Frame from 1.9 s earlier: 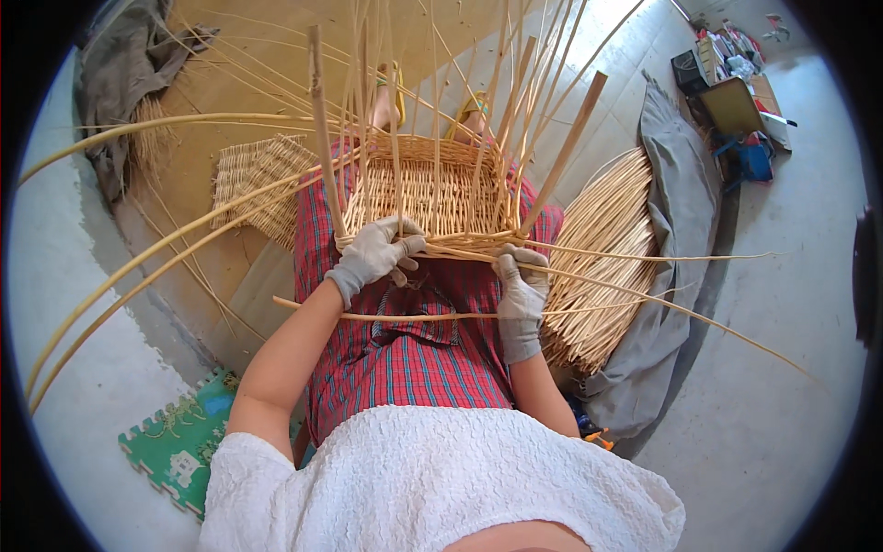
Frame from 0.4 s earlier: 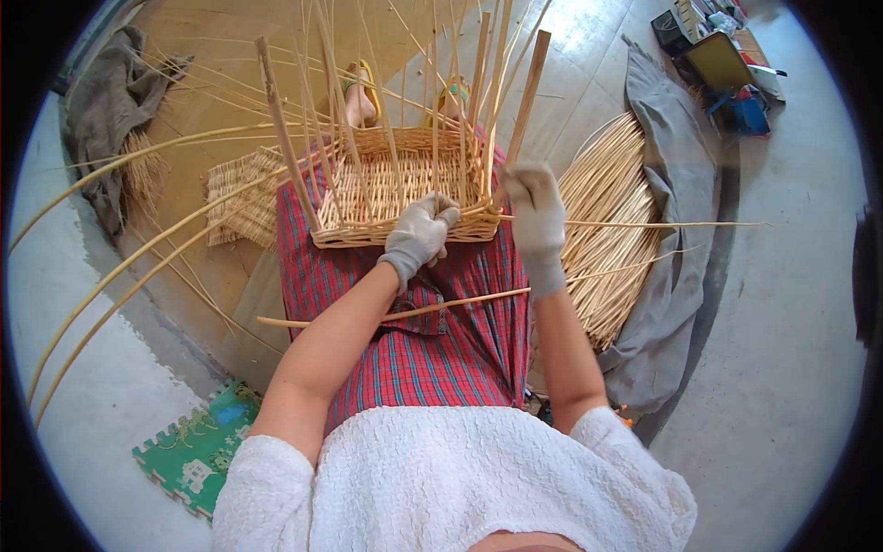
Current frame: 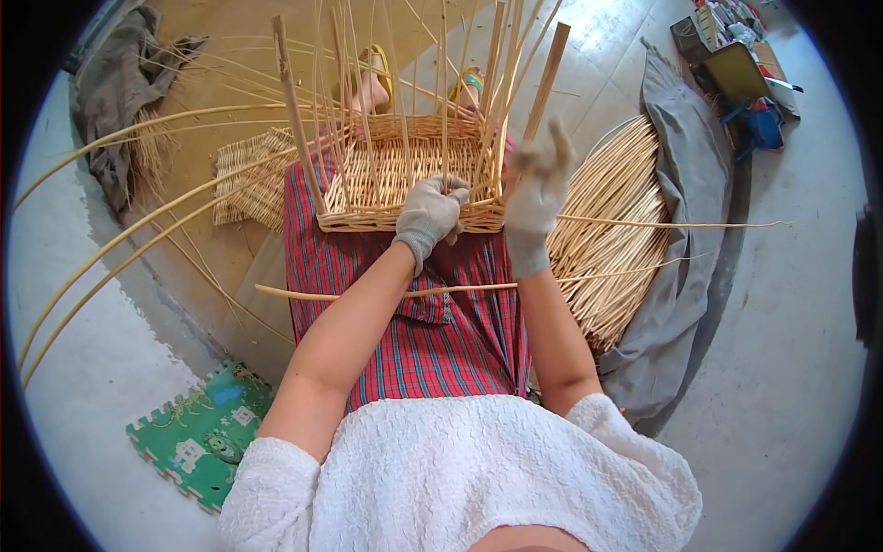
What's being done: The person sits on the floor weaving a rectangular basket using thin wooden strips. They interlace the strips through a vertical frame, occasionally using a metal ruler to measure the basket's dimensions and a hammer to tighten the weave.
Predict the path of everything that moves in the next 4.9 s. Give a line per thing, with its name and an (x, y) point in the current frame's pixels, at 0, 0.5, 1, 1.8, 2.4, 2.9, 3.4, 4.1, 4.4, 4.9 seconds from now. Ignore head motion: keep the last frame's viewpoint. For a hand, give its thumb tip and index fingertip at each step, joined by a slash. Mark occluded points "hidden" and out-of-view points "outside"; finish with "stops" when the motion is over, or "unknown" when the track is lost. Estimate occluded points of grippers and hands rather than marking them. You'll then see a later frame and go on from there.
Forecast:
long thin willow strip: (508, 90) (661, 225) stops
long thin willow strip: (469, 287) (482, 288) (563, 216) (558, 252) (561, 220) (451, 133) (369, 8) (511, 402) (554, 355) (619, 240)
left hand: (466, 191)/(467, 194) (405, 291)/(410, 264) (316, 216)/(312, 197) (327, 212)/(320, 192) (363, 189)/(370, 201) (380, 195)/(379, 204) (380, 186)/(382, 199) (401, 188)/(377, 200) (359, 181)/(373, 202) (379, 194)/(373, 201)
right hand: (532, 158)/(555, 133) (460, 294)/(448, 301) (477, 199)/(482, 195) (464, 217)/(468, 219) (458, 200)/(467, 202) (399, 160)/(413, 140) (373, 48)/(377, 44) (390, 294)/(401, 298) (425, 249)/(425, 272) (505, 186)/(481, 216)

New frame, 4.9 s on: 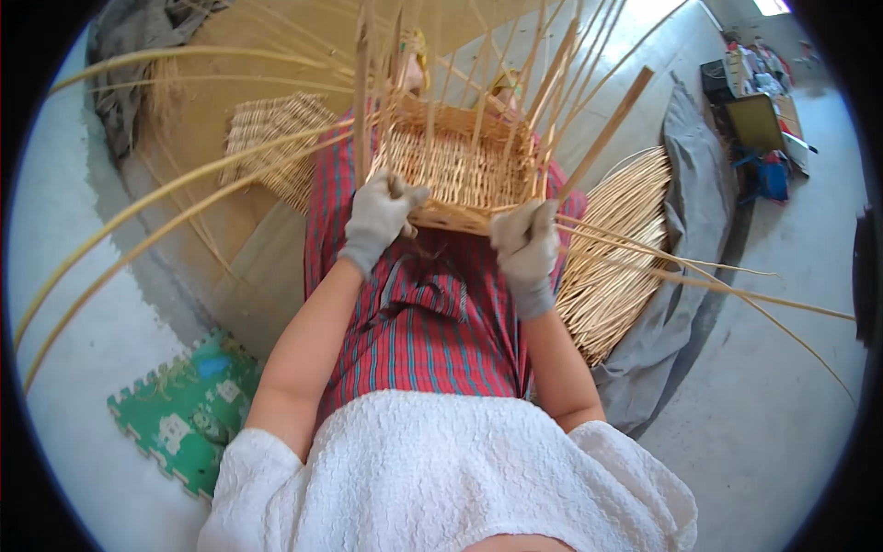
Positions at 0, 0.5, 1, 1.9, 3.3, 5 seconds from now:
long thin willow strip: (635, 269) (650, 250) (520, 94) (660, 197) (642, 180) (602, 97)
left hand: (414, 185)/(406, 190) (479, 181)/(471, 199) (474, 192)/(467, 203) (502, 193)/(465, 160) (527, 221)/(525, 201) (536, 200)/(523, 210)
right hand: (549, 202)/(520, 227) (560, 218)/(565, 213) (501, 128)/(501, 90) (606, 221)/(559, 215) (554, 210)/(566, 201) (580, 172)/(581, 163)

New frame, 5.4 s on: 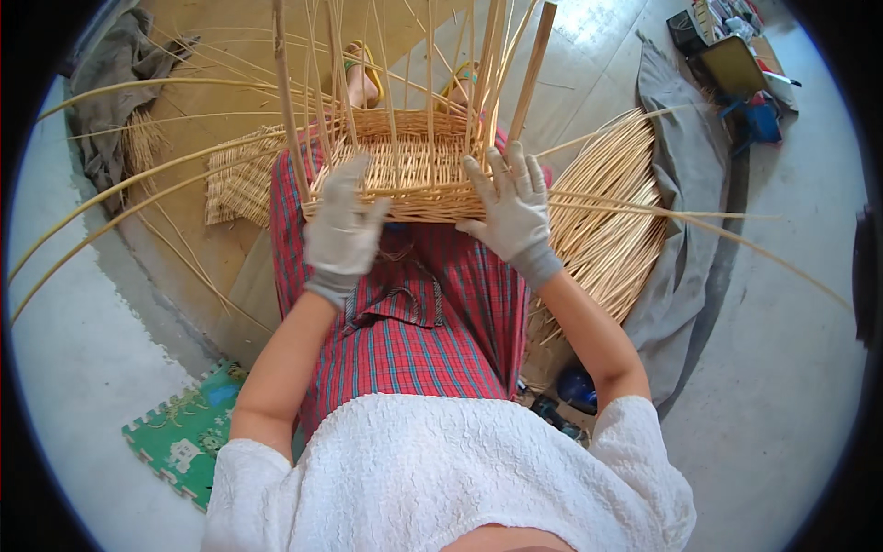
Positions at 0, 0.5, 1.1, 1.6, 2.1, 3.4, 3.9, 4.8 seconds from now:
rectangular wicker basket: (407, 168) (403, 159) (411, 161) (411, 162) (415, 170) (364, 179) (372, 176) (373, 185)
left hand: (396, 209)/(366, 155) (331, 198)/(322, 153) (367, 197)/(381, 157) (373, 194)/(382, 154) (274, 141)/(318, 167) (285, 209)/(275, 196) (285, 207)/(277, 194) (248, 220)/(260, 209)
right hand: (460, 221)/(473, 157) (448, 206)/(467, 139) (392, 207)/(399, 149) (395, 202)/(399, 149) (483, 222)/(504, 172) (488, 249)/(490, 252) (495, 242)/(490, 239) (533, 206)/(539, 202)

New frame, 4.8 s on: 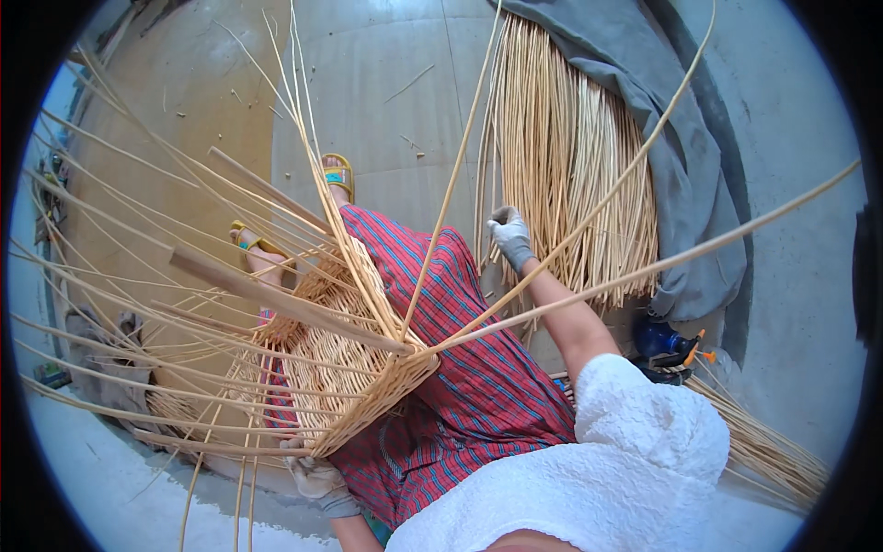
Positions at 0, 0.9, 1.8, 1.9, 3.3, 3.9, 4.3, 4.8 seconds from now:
rectangular wicker basket: (342, 345) (338, 370) (330, 365) (331, 365) (320, 365) (334, 338) (334, 338) (342, 336)
long thin willow strip: (483, 152) (508, 416) (472, 546) (474, 546) (483, 282) (245, 376) (229, 360) (426, 282)
left hand: (286, 460)/(286, 442) (294, 476)/(280, 471) (328, 444)/(312, 426) (329, 444)/(313, 426) (314, 425)/(308, 419) (330, 406)/(319, 406) (323, 402)/(317, 406) (322, 397)/(313, 411)
right hand: (489, 220)/(491, 210) (391, 471)/(381, 462) (386, 540)/(378, 538) (379, 536)/(372, 535) (380, 363)/(389, 351) (282, 400)/(244, 390) (237, 395)/(216, 364) (356, 378)/(361, 380)

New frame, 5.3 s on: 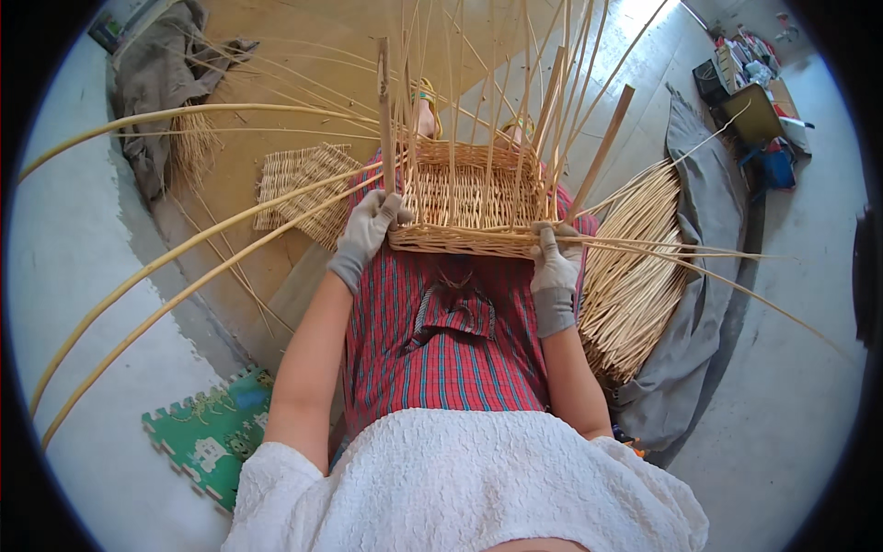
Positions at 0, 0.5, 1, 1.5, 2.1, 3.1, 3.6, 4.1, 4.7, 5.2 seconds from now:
long thin willow strip: (621, 241) (460, 96) (644, 232) (565, 169) (538, 126) (691, 226) (691, 226) hidden hidden hidden
blue and white tape measure: hidden hidden hidden hidden hidden hidden (519, 242) (644, 94) (635, 103) (566, 328)
left hand: (399, 198)/(395, 206) (469, 215)/(462, 228) (474, 203)/(446, 186) (515, 220)/(509, 228) (512, 207)/(510, 216) (424, 274)/(432, 263) (503, 241)/(502, 230) (375, 42)/(378, 45) (366, 49)/(365, 37) (536, 233)/(568, 207)
right hand: (541, 229)/(549, 225) (479, 150)/(474, 111) (556, 233)/(552, 225) (558, 202)/(565, 190) (521, 138)/(538, 76) (443, 243)/(446, 227) (499, 254)/(513, 225) (632, 96)/(632, 82) (635, 97)/(621, 77) (591, 309)/(577, 308)

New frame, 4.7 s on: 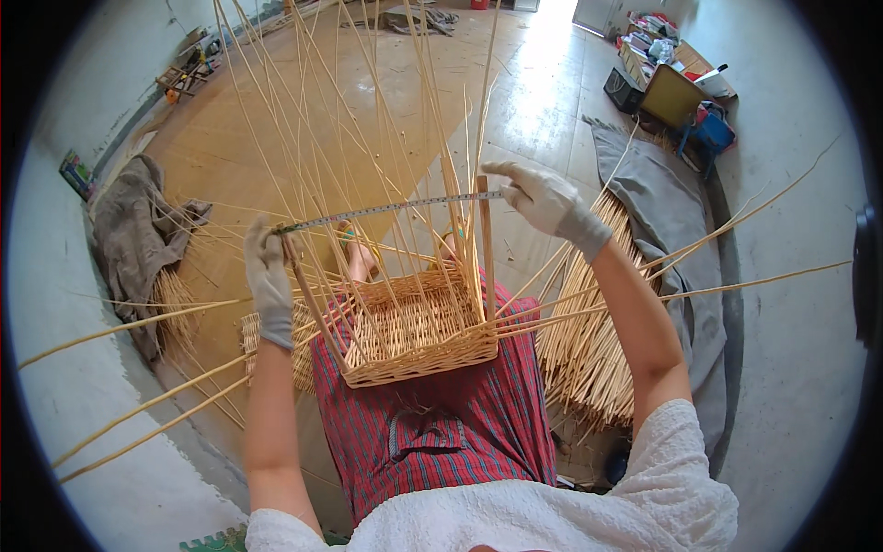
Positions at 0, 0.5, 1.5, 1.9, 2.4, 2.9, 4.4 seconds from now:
rectangular wicker basket: (414, 324) (408, 323) (419, 316) (458, 313) (562, 279) (489, 280) (443, 322)
blue and white tape measure: (510, 193) (531, 417) (551, 187) (601, 244) (689, 314) (582, 264) (523, 332)
left hand: (272, 240)/(269, 226) (480, 340)/(498, 308) (507, 451)/(440, 385) (577, 415)/(532, 317) (632, 372)/(647, 309) (427, 251)/(419, 231) (381, 325)/(366, 309)
right hand: (510, 186)/(492, 172) (549, 393)/(538, 394) (551, 153)/(536, 162) (603, 229)/(600, 223) (695, 298)/(681, 301) (578, 233)/(581, 223) (530, 303)/(525, 312)

